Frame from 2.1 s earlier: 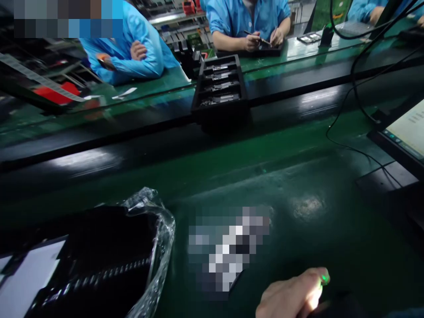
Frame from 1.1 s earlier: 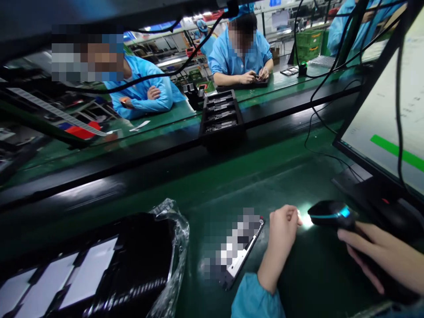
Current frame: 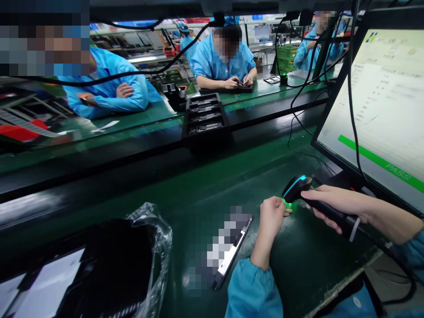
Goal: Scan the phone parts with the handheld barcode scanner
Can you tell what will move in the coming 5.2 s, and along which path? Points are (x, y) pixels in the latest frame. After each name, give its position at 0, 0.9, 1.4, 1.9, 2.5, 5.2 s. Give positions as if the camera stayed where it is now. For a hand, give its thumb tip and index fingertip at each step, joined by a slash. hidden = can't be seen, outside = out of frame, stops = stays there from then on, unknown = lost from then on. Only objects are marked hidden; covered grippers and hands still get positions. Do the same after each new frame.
black handheld barcode scanner: (300, 188) (302, 186) (300, 188) (300, 189) (300, 190) (295, 199)
right hand: (300, 192)/(310, 208) (302, 194)/(322, 213) (301, 197)/(320, 216) (301, 203)/(322, 224) (298, 202)/(323, 227) unknown

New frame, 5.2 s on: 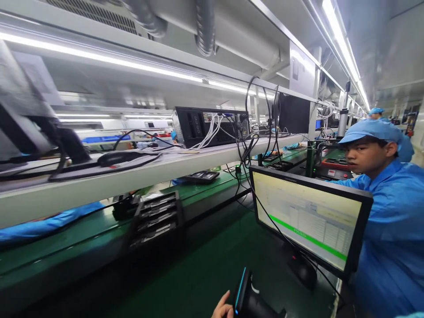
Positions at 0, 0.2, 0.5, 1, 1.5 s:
black handheld barcode scanner: (248, 296) (248, 296) (248, 296) (248, 296) (261, 313)

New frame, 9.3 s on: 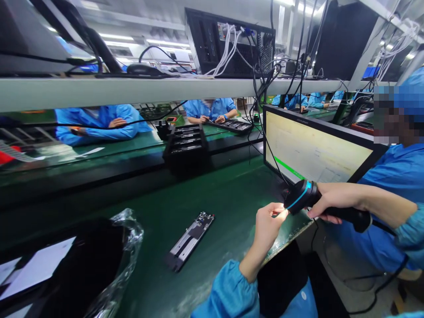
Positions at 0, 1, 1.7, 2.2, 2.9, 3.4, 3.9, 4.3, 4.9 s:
black handheld barcode scanner: (304, 196) (285, 197) (268, 201) (259, 203) stops
tiny phone part: (285, 210) (275, 213) (272, 213) (255, 216) hidden hidden (257, 219) stops
left hand: (286, 212)/(288, 212) (276, 213)/(280, 210) (271, 214)/(273, 211) (256, 219)/(258, 220) (264, 241)/(258, 222) (257, 229)/(253, 220) (254, 221)/(255, 222) stops
right hand: (310, 217)/(320, 216) (290, 219)/(305, 217) unknown

